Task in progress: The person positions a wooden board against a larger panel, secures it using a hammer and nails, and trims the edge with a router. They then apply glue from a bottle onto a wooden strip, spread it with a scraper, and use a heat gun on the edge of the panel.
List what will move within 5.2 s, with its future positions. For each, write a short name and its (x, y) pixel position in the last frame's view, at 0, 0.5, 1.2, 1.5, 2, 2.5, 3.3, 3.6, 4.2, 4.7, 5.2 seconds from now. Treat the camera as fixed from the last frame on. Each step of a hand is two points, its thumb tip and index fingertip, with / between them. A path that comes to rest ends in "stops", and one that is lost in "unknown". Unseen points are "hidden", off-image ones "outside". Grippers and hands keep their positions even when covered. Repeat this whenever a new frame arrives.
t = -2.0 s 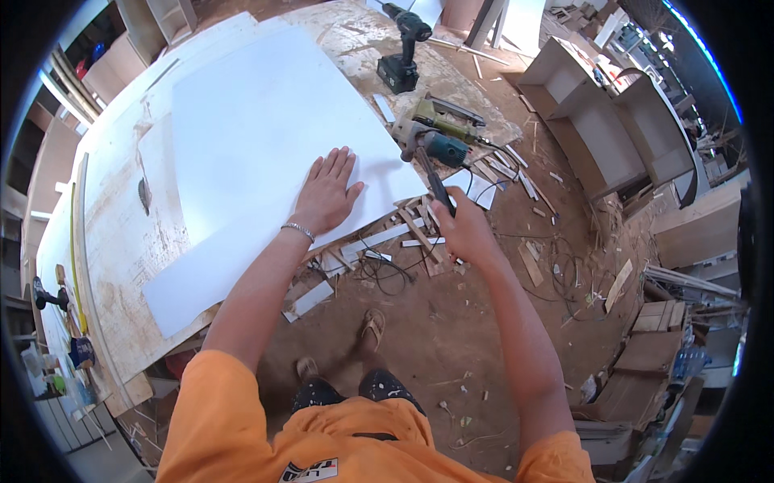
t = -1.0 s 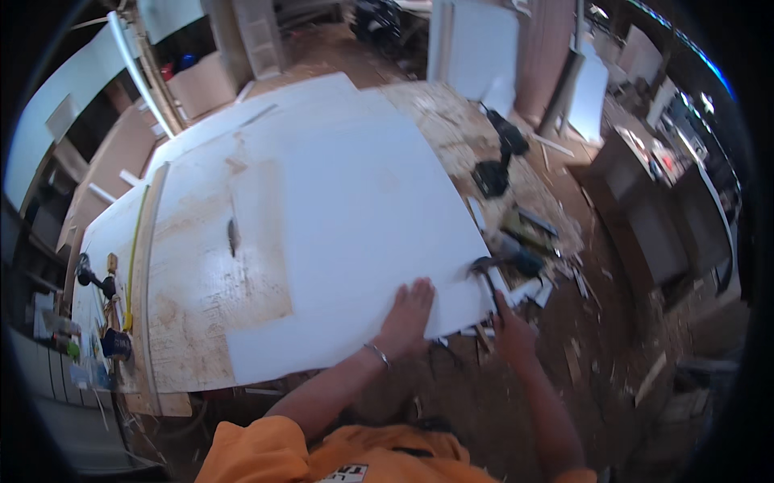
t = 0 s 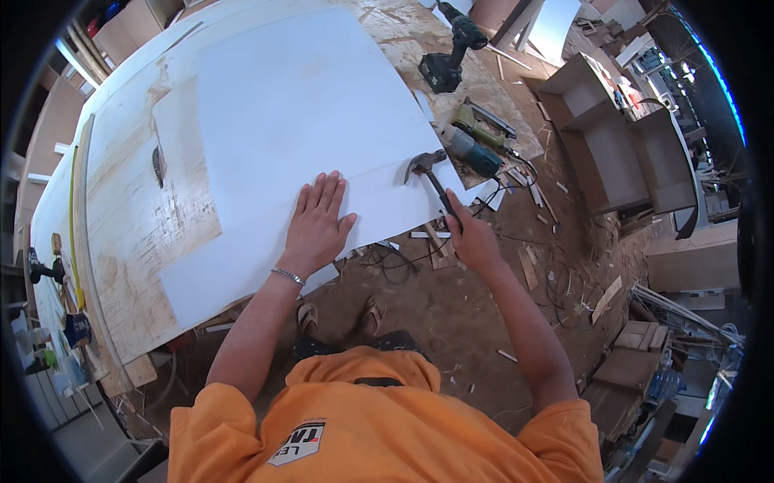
claw hammer: (437, 185) (389, 198) (317, 222) (285, 239) (249, 247) (281, 240) (378, 214) (438, 183) (414, 86) (432, 102) (432, 102)
teal trim router: (472, 152) (472, 152) (472, 152) (472, 152) (472, 152) (472, 152) (472, 152) (472, 152) (472, 152) (463, 159) (549, 201)
large white laminated wooden panel: (300, 103) (300, 103) (300, 103) (300, 103) (300, 103) (300, 103) (300, 103) (300, 103) (307, 94) (323, 101) (294, 122)
white laminate strip with jagged edge: (308, 235) (308, 235) (308, 235) (308, 235) (308, 235) (308, 235) (308, 235) (308, 235) (330, 239) (339, 236) (305, 249)
left hand: (351, 214)/(340, 180) (328, 213)/(322, 180) (248, 221)/(231, 216) (221, 238)/(214, 243) (204, 244)/(202, 257) (247, 254)/(240, 221) (278, 248)/(258, 213) (314, 226)/(298, 189) (395, 177)/(359, 136) (394, 176)/(362, 134) (279, 231)/(253, 187)
right hand: (451, 218)/(450, 192) (404, 240)/(405, 208) (328, 268)/(331, 231) (294, 287)/(299, 251) (262, 297)/(261, 259) (282, 292)/(291, 289) (375, 251)/(391, 252) (436, 218)/(444, 220) (427, 101)/(428, 93) (472, 149)/(446, 165) (566, 199)/(554, 184)

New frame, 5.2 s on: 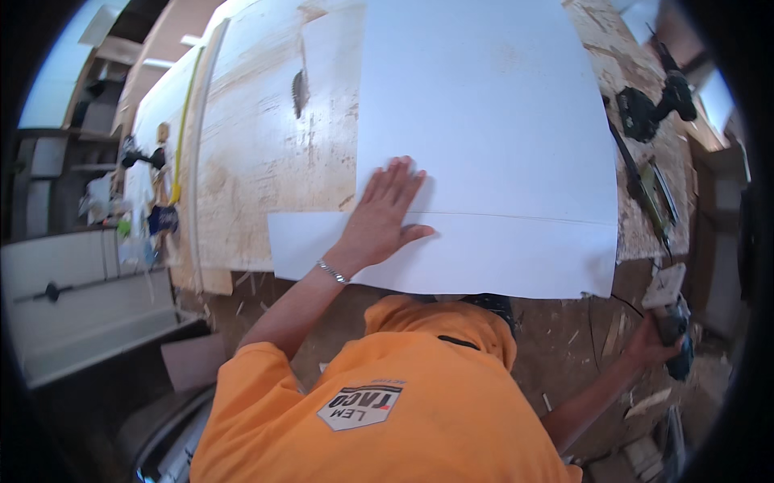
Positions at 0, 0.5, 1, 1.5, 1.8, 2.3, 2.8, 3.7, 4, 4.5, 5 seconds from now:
teal trim router: (671, 324) (553, 434) outside (374, 304) (387, 210) (408, 189) (416, 227) (419, 257) (418, 251) (422, 251) (499, 247)
white laminate strip with jagged edge: (447, 254) (245, 386) (245, 386) (343, 253) (331, 252) (326, 243) (324, 250) (323, 250) (323, 251) (330, 251) (352, 269)
left hand: (430, 229)/(418, 169) outside outside (299, 213)/(304, 195) (310, 232)/(320, 238) (310, 231)/(322, 243) (309, 227)/(322, 241) (307, 226)/(319, 244) (306, 224)/(318, 245) (305, 225)/(317, 243) (307, 244)/(321, 260)
right hand: (683, 333)/(683, 305) (519, 412)/(592, 406) (375, 418)/(429, 438) (324, 285)/(380, 255) (347, 211)/(393, 178) (367, 192)/(409, 159) (374, 223)/(416, 198) (377, 246)/(426, 223) (376, 241)/(425, 223) (382, 233)/(423, 223) (461, 226)/(504, 227)

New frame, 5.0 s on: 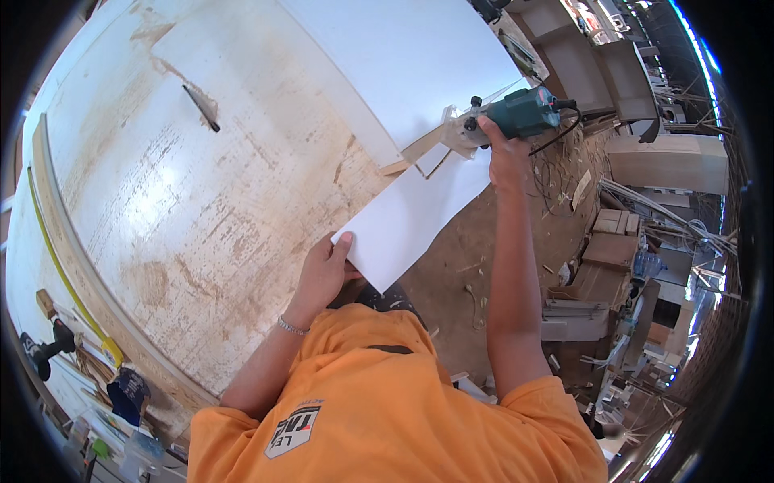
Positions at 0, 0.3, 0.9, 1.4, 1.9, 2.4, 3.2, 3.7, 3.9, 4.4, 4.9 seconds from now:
teal trim router: (505, 118) (518, 107) (529, 96) (533, 92) (615, 207) (610, 293) (599, 258) (607, 258) (607, 255) (578, 272) (265, 272)
white laminate strip with jagged edge: (426, 205) (437, 202) (441, 199) (459, 205) (440, 227) (503, 226) (404, 58) stops
left hand: (349, 232)/(359, 243) (351, 239)/(355, 248) (352, 239)/(355, 245) (373, 261)/(375, 266) (378, 255)/(370, 259) (434, 269)/(464, 263) (556, 277)/(578, 255) (583, 291)/(600, 282) (589, 287)/(602, 285) (559, 278)/(536, 274) (290, 284)/(263, 275)
right hand: (483, 117)/(500, 106) (493, 109)/(512, 96) (506, 97)/(525, 87) (513, 89)/(532, 81) (606, 199)/(611, 188) (606, 288)/(607, 279) (580, 248)/(599, 231) (557, 243)/(585, 222) (555, 237)/(585, 223) (536, 250)/(564, 247) (430, 245)/(417, 229)

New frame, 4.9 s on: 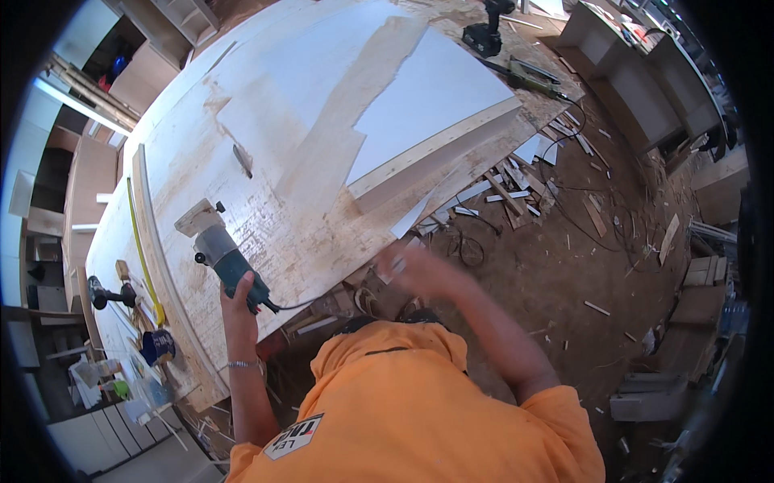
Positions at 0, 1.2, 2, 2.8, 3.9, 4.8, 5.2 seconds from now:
teal trim router: (225, 258) (236, 275) stops
white laminate strip with jagged edge: (345, 111) (352, 114) (377, 116) (450, 234) (537, 217) (596, 176) (594, 200)
left hand: (248, 276)/(244, 272) (255, 283)/(237, 298) (277, 257)/(264, 262) (324, 286)/(329, 285) (462, 172)/(453, 141) (574, 239)/(553, 200) (532, 247)/(534, 219)
right hand: (385, 274)/(384, 261) (376, 89)/(380, 65) (407, 62)/(418, 44) (585, 186)/(585, 184) (634, 154)/(634, 171) (650, 138)/(647, 163) (702, 142)/(694, 155)

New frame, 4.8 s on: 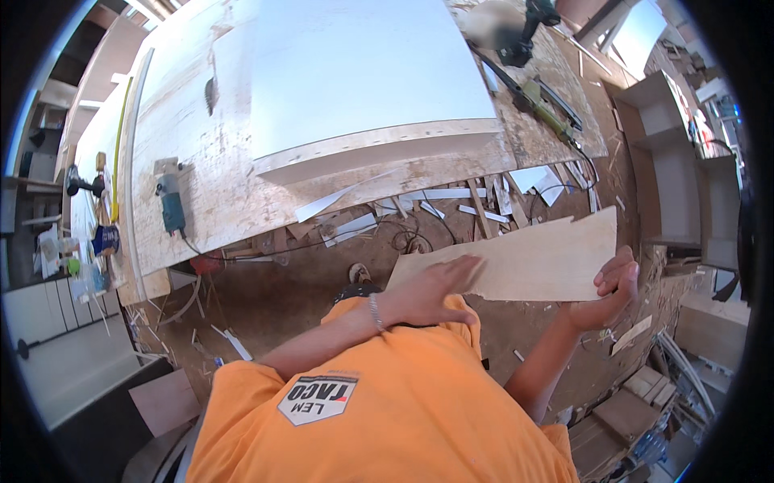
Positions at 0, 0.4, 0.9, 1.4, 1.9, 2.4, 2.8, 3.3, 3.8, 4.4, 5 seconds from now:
white laminate strip with jagged edge: (520, 266) (499, 290) (464, 328) (489, 340) (525, 321) (425, 322) (371, 366) (269, 250) hidden hidden hidden
rectangular white laminate strip: hidden hidden hidden hidden hidden hidden hidden hidden (299, 211) (326, 249) (337, 441)
left hand: (468, 313)/(473, 256) (426, 292)/(442, 265) (395, 298)/(394, 295) (397, 317)/(393, 310) (469, 334)/(461, 324) (435, 343)/(437, 338) (385, 379)/(392, 373) (440, 412)/(443, 407) (430, 343)/(439, 342) (394, 346)/(402, 342) (363, 446)/(361, 432)
right hand: (632, 263)/(607, 289) (696, 330)/(670, 339) (632, 313)/(646, 314) (674, 342)/(667, 337) (596, 284)/(601, 299) (525, 281)/(521, 281) (410, 351)/(406, 345) (306, 272)/(303, 266) (330, 213)/(332, 207) (354, 285)/(359, 283) (350, 398)/(357, 397)

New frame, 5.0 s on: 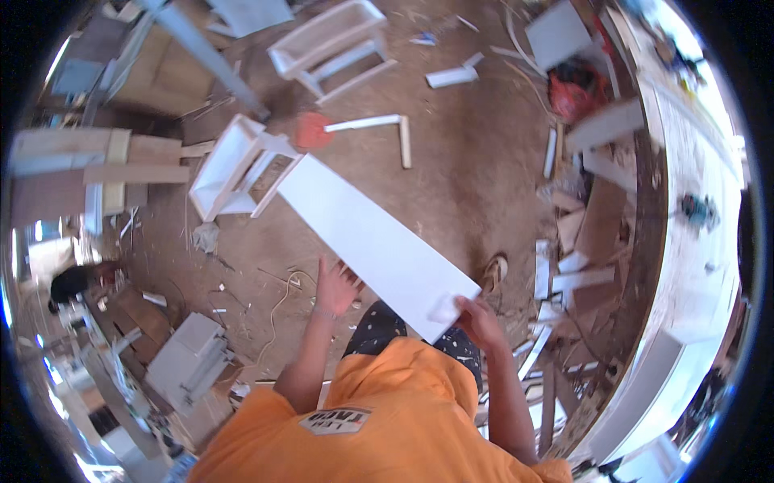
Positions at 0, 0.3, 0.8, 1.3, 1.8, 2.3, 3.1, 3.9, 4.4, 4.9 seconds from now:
teal trim router: (698, 211) (698, 211) (698, 211) (698, 211) (699, 211) (690, 392) (679, 408) stops
large white laminated wooden panel: (653, 392) (653, 392) (653, 392) (653, 392) (653, 392) (653, 392) (653, 392) (666, 358) (645, 396) (658, 377)
rectangular white laminate strip: (375, 245) (365, 141) (631, 113) (664, 175) (620, 74) (683, 173) (675, 220) (709, 267) stops
left hand: (331, 256)/(355, 255) (379, 198)/(383, 193) (583, 161)/(571, 149) (623, 129)/(610, 133) (610, 29)/(603, 38) (673, 134)/(665, 140) (659, 188)/(645, 190) (694, 274)/(693, 272) (667, 350)/(660, 333) (685, 341)/(696, 322)
right hand: (457, 297)/(447, 298) (493, 320)/(496, 315) (537, 293)/(586, 262) (650, 263)/(654, 252) (683, 194)/(684, 224) (675, 395)/(683, 408) (668, 359)/(669, 377) (630, 438)/(631, 449) (617, 444)/(620, 447) (593, 444)/(594, 454)

